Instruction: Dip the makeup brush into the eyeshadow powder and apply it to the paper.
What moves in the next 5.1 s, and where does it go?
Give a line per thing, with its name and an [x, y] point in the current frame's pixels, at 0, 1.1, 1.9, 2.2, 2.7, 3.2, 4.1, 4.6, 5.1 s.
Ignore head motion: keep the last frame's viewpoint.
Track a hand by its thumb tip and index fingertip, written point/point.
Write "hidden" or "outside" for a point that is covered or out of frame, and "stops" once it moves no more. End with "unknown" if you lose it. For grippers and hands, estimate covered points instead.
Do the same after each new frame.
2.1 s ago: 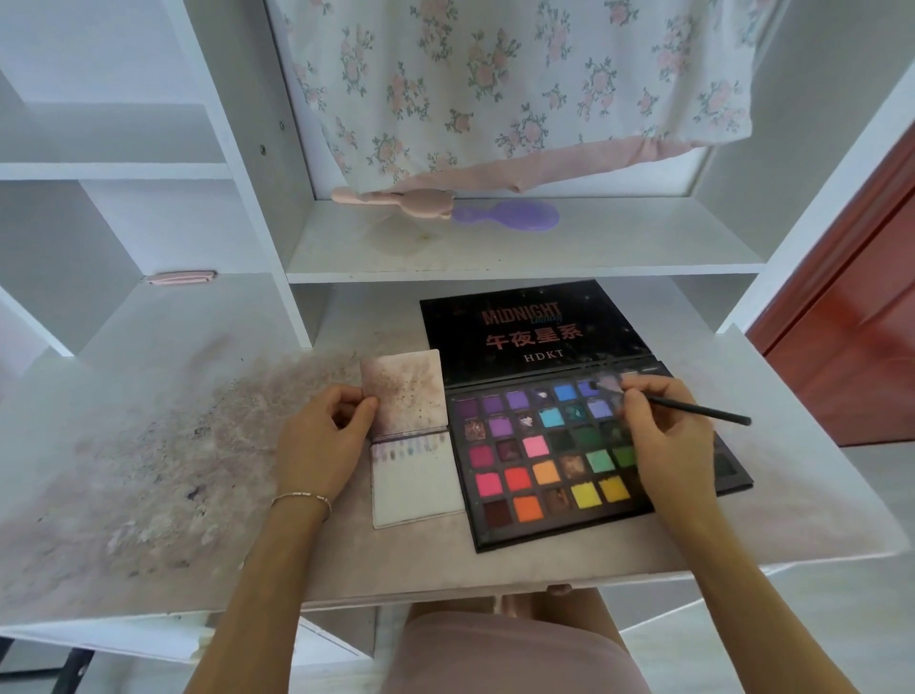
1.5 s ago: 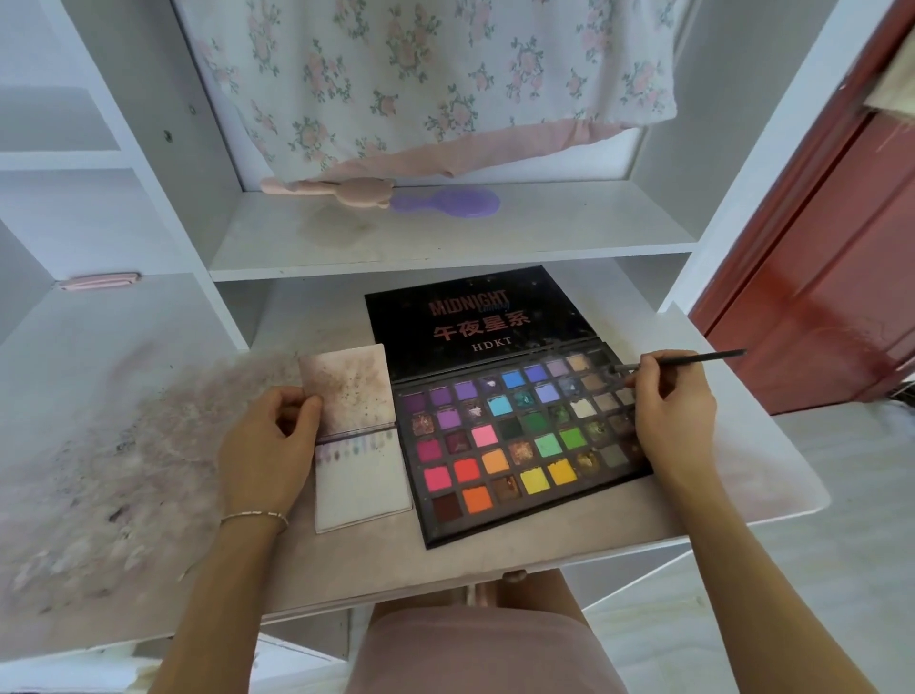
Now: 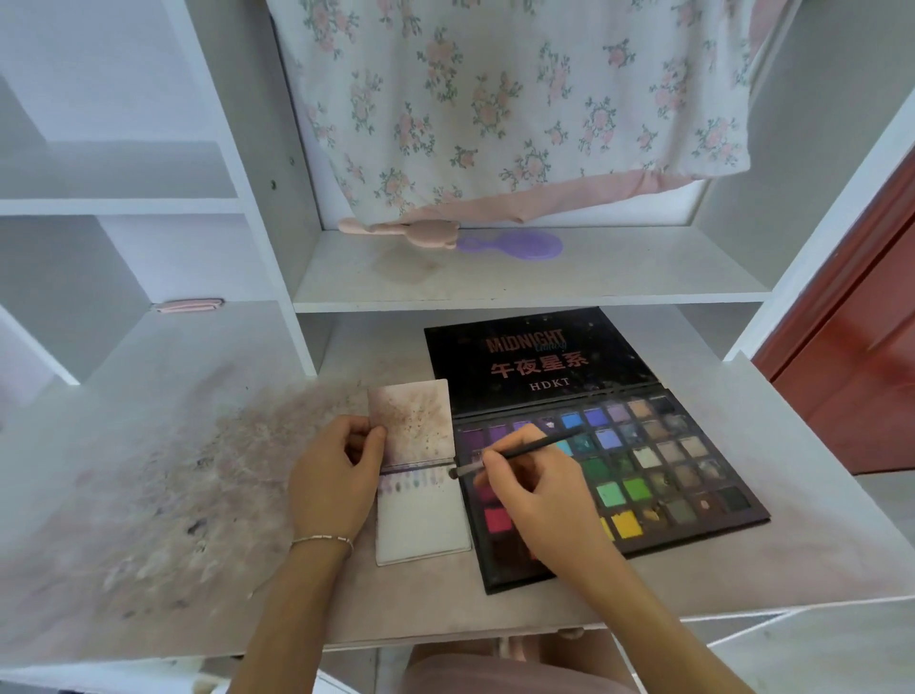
black makeup brush: [518, 451] [501, 453] [555, 451] [568, 459] [561, 437] [548, 442] [471, 463] [442, 478] [441, 482]
left hand: [377, 426]/[380, 429] [380, 425]/[384, 430] [379, 424]/[383, 427] [380, 423]/[364, 399] [413, 547]/[371, 450] [416, 551]/[377, 453] [391, 540]/[376, 495] [391, 544]/[377, 514] [390, 544]/[376, 517]
right hand: [482, 454]/[481, 466] [471, 456]/[471, 466] [513, 443]/[507, 452] [523, 448]/[516, 461] [524, 433]/[520, 448] [511, 441]/[508, 457] [434, 468]/[436, 471] [407, 482]/[407, 486] [406, 484]/[408, 488]

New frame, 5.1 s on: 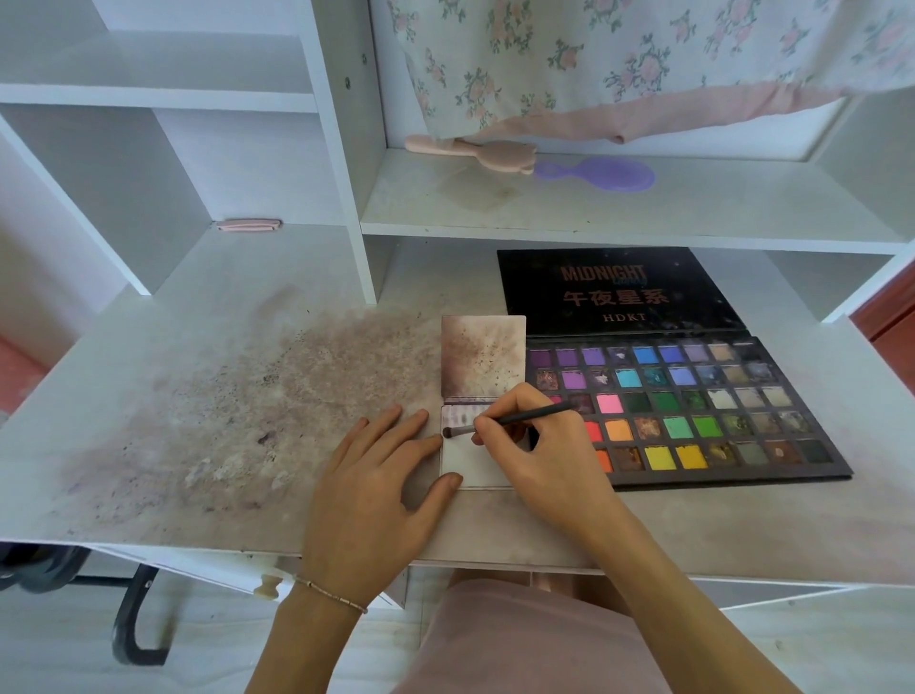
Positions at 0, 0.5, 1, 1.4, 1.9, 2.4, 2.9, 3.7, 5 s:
black makeup brush: [509, 419] [509, 416] [615, 385] [672, 367] [636, 376] [659, 376] [536, 410] [523, 419] [635, 405]
right hand: [473, 419]/[475, 422] [474, 417]/[476, 421] [569, 372]/[556, 368] [643, 367]/[624, 377] [607, 378]/[594, 385] [619, 375]/[606, 382] [495, 413]/[491, 418] [489, 421]/[480, 421] [587, 388]/[571, 388]

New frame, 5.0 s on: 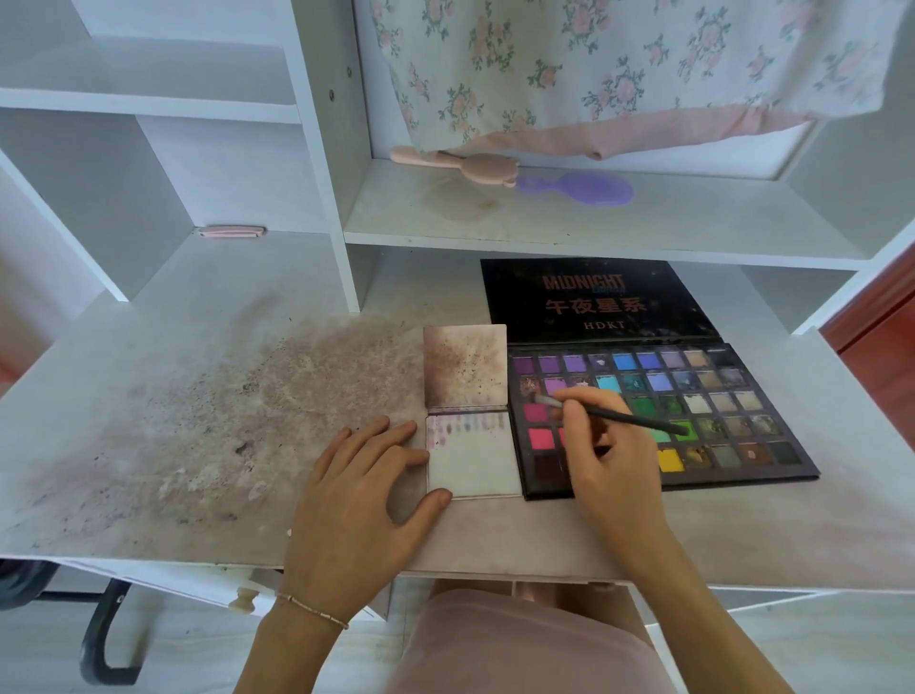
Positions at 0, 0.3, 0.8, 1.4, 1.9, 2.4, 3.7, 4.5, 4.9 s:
black makeup brush: [610, 415] [705, 395] [664, 407] [668, 409] [545, 426] [521, 415] [519, 416] [721, 395] [699, 398]
right hand: [565, 398]/[549, 398] [657, 390]/[640, 389] [623, 407]/[610, 409] [624, 404]/[612, 409] [506, 421]/[501, 420] [488, 414]/[485, 416] [487, 416]/[485, 422] [674, 391]/[667, 391] [651, 397]/[645, 405]

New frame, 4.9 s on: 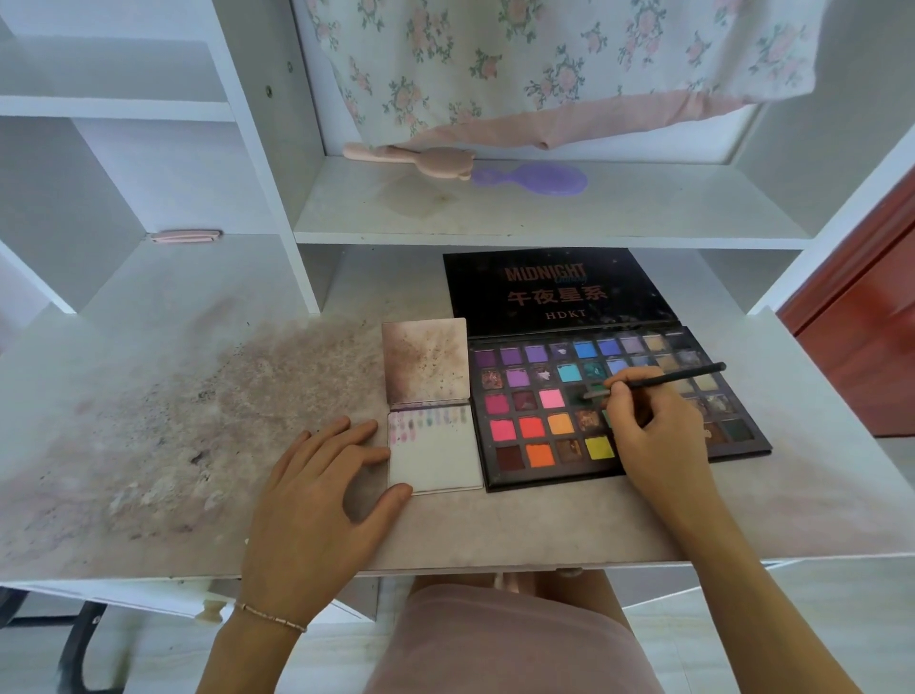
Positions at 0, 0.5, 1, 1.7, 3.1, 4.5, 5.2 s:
black makeup brush: [653, 381] [658, 382] [573, 406] [481, 417] [513, 407] [679, 405] [634, 415]
right hand: [609, 383]/[602, 391] [616, 383]/[608, 389] [530, 406]/[527, 408] [447, 425]/[443, 418] [471, 403]/[466, 401] [639, 394]/[633, 398] [591, 400]/[591, 405]

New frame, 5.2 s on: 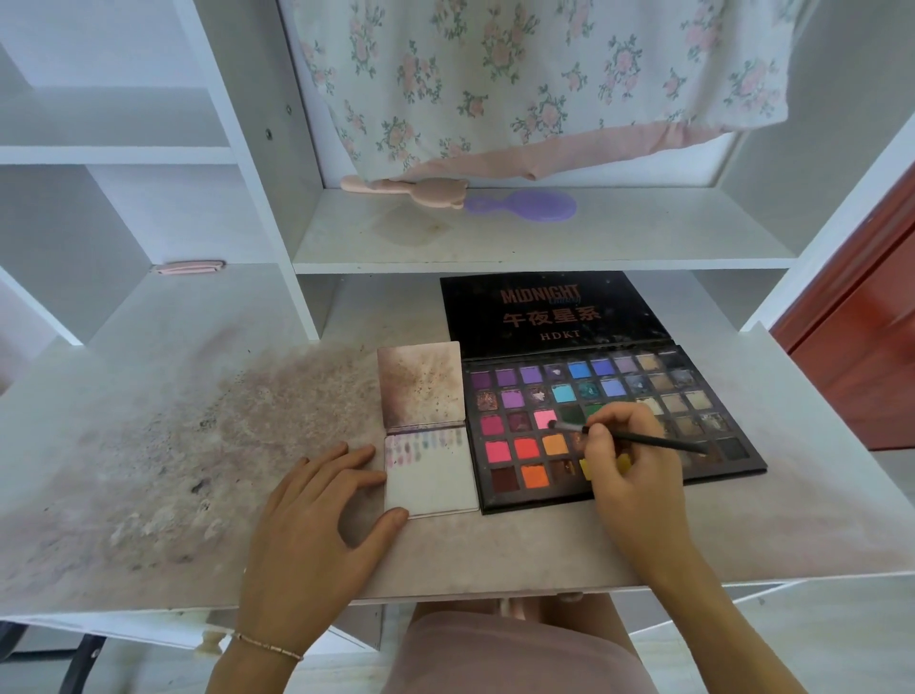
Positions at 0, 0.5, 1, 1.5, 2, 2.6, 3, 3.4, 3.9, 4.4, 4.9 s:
black makeup brush: [626, 436] [497, 440] [487, 446] [489, 445] [487, 447] [545, 438] [704, 413] [699, 399] [695, 403] [703, 405] [498, 427]
left hand: [405, 511]/[387, 489] [402, 511]/[386, 490] [401, 511]/[385, 490] [400, 510]/[384, 489] [400, 510]/[386, 491] [402, 510]/[384, 491] [401, 504]/[382, 489] [394, 496]/[382, 489] stops
right hand: [584, 422]/[583, 427] [461, 437]/[461, 439] [454, 449]/[451, 449] [456, 448]/[453, 448] [454, 450]/[450, 448] [507, 433]/[493, 423] [662, 406]/[649, 409] [662, 399]/[652, 405] [657, 404]/[651, 408] [657, 404]/[647, 405] [468, 430]/[464, 429]

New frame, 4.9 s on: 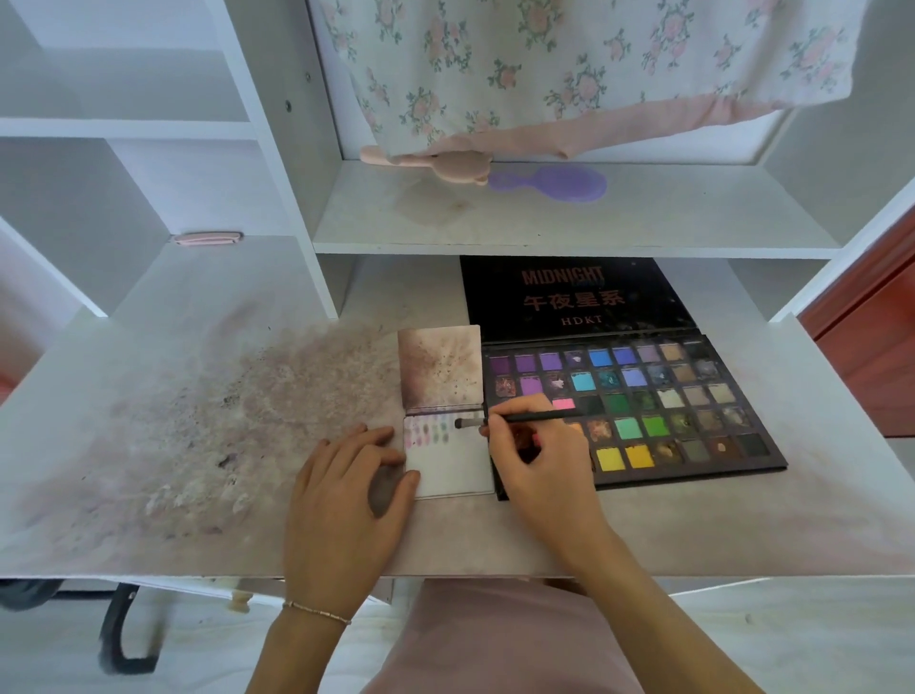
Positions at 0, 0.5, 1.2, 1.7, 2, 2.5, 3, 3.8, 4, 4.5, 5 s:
black makeup brush: [518, 418] [514, 429] [515, 429] [529, 418] [602, 423] [744, 424] [748, 424] [585, 440] [525, 446] [519, 448] [517, 445]
right hand: [487, 418]/[484, 419] [482, 431]/[479, 428] [481, 432]/[479, 430] [497, 417]/[485, 410] [568, 411]/[555, 397] [707, 403]/[701, 394] [714, 408]/[703, 402] [544, 432]/[545, 434] [492, 441]/[487, 440] stops

